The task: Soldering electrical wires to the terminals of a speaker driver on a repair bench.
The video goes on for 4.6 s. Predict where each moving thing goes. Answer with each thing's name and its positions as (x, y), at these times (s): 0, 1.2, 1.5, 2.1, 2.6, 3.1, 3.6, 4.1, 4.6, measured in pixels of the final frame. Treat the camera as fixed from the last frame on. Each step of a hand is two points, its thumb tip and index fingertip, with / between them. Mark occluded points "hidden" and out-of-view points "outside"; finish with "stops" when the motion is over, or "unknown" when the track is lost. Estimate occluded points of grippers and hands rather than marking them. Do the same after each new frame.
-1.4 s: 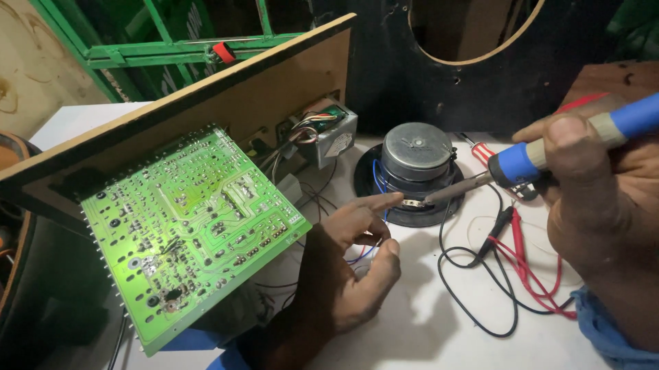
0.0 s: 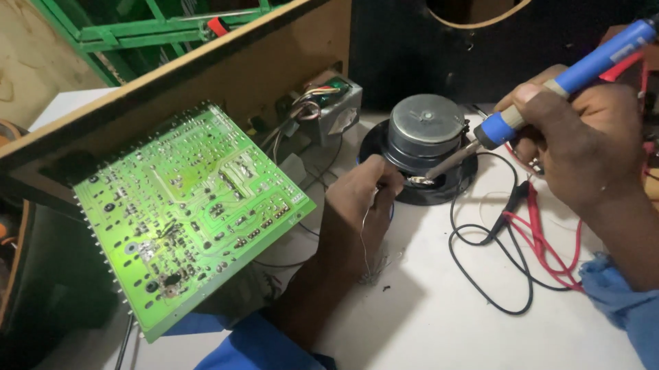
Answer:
blue soldering iron: (500, 127) (485, 130) (485, 129) (485, 130) (490, 127) (492, 126) (501, 124) (506, 124) (522, 116)
right hand: (517, 82)/(503, 121) (502, 88)/(493, 117) (500, 88)/(496, 120) (501, 87)/(498, 121) (509, 86)/(493, 117) (516, 82)/(498, 115) (527, 81)/(506, 112) (533, 78)/(512, 109) (555, 72)/(527, 101)

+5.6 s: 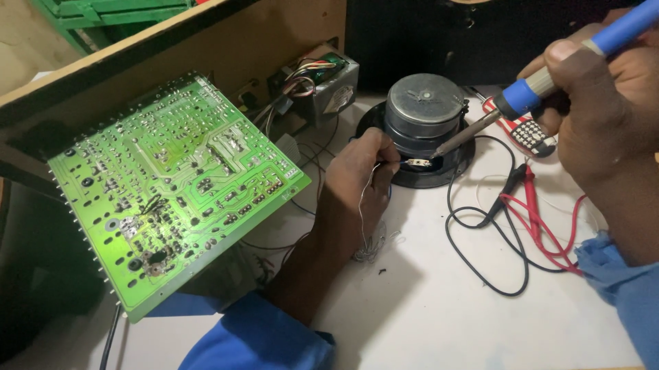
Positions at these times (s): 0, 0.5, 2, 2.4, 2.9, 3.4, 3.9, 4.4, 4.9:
blue soldering iron: (522, 96) (520, 98) (517, 101) (517, 100) (539, 85) (551, 77) (562, 70) (610, 23) (458, 79)
silver solder wire bundle: (366, 243) (366, 242) (366, 242) (366, 242) (369, 240) (374, 242) (377, 240) (377, 249) (385, 243)
thin blue wire: (389, 195) (389, 195) (389, 195) (389, 195) (389, 195) (398, 200) (411, 213) (416, 222) (428, 239)
left hand: (388, 169)/(391, 166) (390, 167)/(390, 168) (389, 169)/(392, 167) (391, 163)/(391, 164) (377, 163)/(382, 155) (402, 152)/(403, 124) (396, 184)/(418, 152) (395, 162)/(410, 127) (411, 154)/(418, 120)
right hand: (558, 43)/(529, 79) (555, 45)/(529, 76) (550, 45)/(524, 79) (551, 45)/(524, 81) (584, 34)/(550, 71) (600, 23)/(572, 58) (615, 14)/(582, 48) outside/(627, 6) (422, 153)/(461, 103)

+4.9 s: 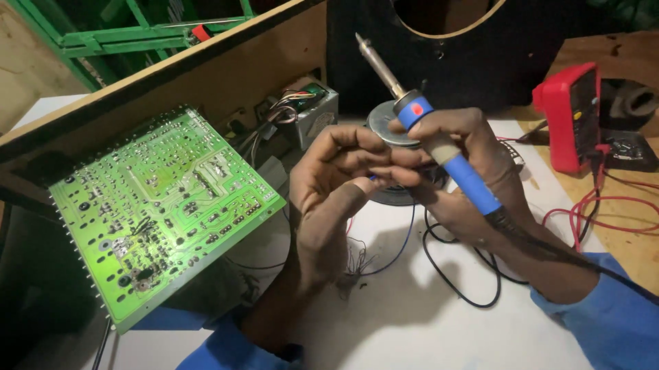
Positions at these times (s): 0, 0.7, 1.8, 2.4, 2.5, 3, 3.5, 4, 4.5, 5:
blue soldering iron: (418, 113) (434, 102) (462, 136) (455, 139) (453, 140) (450, 141) (452, 139) (452, 140) (459, 135) (463, 136)
silver solder wire bundle: (354, 262) (349, 275) (338, 268) stops
thin blue wire: (396, 257) (377, 269) (366, 257) stops
left hand: (375, 182)/(382, 151) (371, 154)/(377, 148) (369, 180)/(365, 186) stops
right hand: (391, 177)/(422, 135) (418, 150)/(437, 111) (477, 94)/(469, 121) (471, 99)/(462, 127) (468, 100)/(461, 132) (464, 101)/(461, 131) (464, 101)/(464, 130) (463, 100)/(461, 133) (470, 99)/(469, 138) (477, 98)/(473, 126)

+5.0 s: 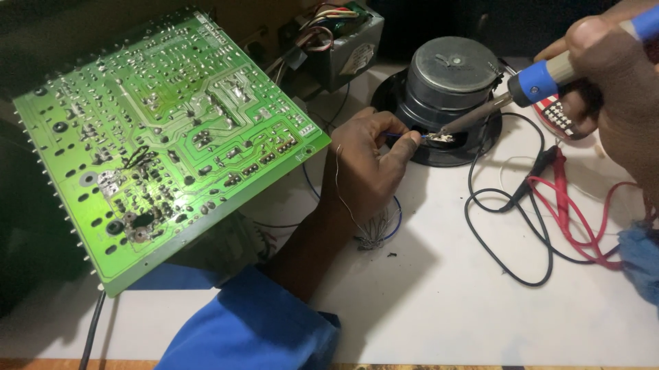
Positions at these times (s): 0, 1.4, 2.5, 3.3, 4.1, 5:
blue soldering iron: (537, 82) (545, 89) (550, 92) (548, 93) (547, 94) (542, 95)
right hand: (574, 26)/(551, 70) (582, 26)/(555, 77) (594, 36)/(563, 76) (589, 44)/(564, 74) (588, 45)/(566, 71) (580, 40)/(557, 74)

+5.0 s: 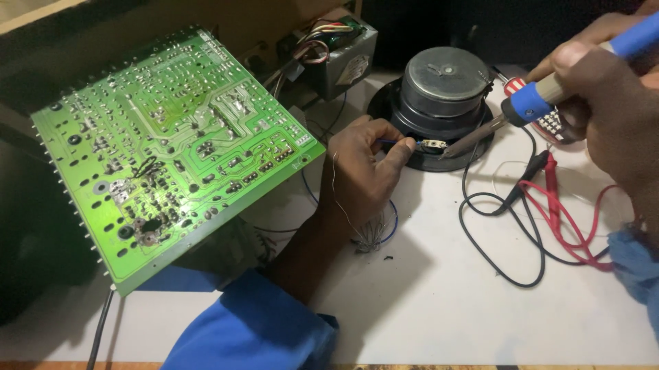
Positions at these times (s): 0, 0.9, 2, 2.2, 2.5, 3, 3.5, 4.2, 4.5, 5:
blue soldering iron: (530, 103) (519, 113) (523, 109) (521, 109) (523, 109) (528, 105) stops
right hand: (564, 51)/(544, 83) (547, 58)/(526, 83) (551, 55)/(534, 84) (547, 52)/(533, 84) (549, 54)/(535, 83) (560, 47)/(539, 76) (558, 47)/(535, 79) (560, 47)/(542, 78) (557, 46)/(543, 82) (555, 51)/(541, 77)

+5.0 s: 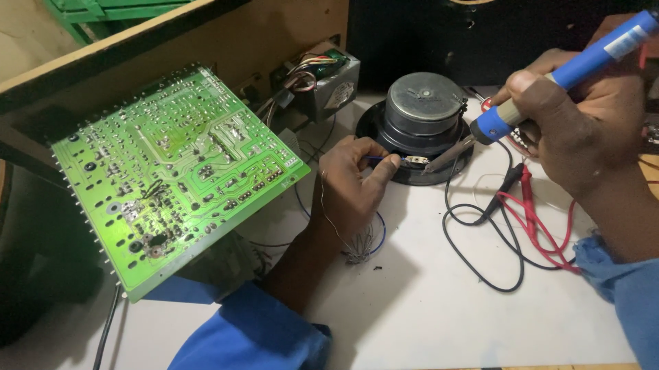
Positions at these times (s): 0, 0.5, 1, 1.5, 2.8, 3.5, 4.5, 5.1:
blue soldering iron: (494, 124) (494, 124) (495, 123) (498, 120) (531, 100) outside (628, 39) outside
silver solder wire bundle: (356, 247) (356, 247) (356, 248) (356, 249) (428, 323) (535, 174) (512, 191) (512, 191)
thin blue wire: (383, 236) (383, 236) (382, 236) (380, 235) (397, 245) stops
thin red wire: hidden hidden hidden hidden (342, 198) (342, 198) (348, 204) (367, 237)
left hand: (396, 157)/(387, 165) (395, 158)/(386, 163) (393, 155)/(384, 152) (390, 146)/(368, 127) outside/(403, 314) (509, 187)/(492, 185) (331, 245)/(340, 243) (467, 237)/(476, 229)
right hand: (514, 78)/(505, 100) (516, 75)/(506, 102) (517, 73)/(504, 101) (524, 70)/(514, 99) (571, 45)/(543, 80) outside outside/(651, 15) outside

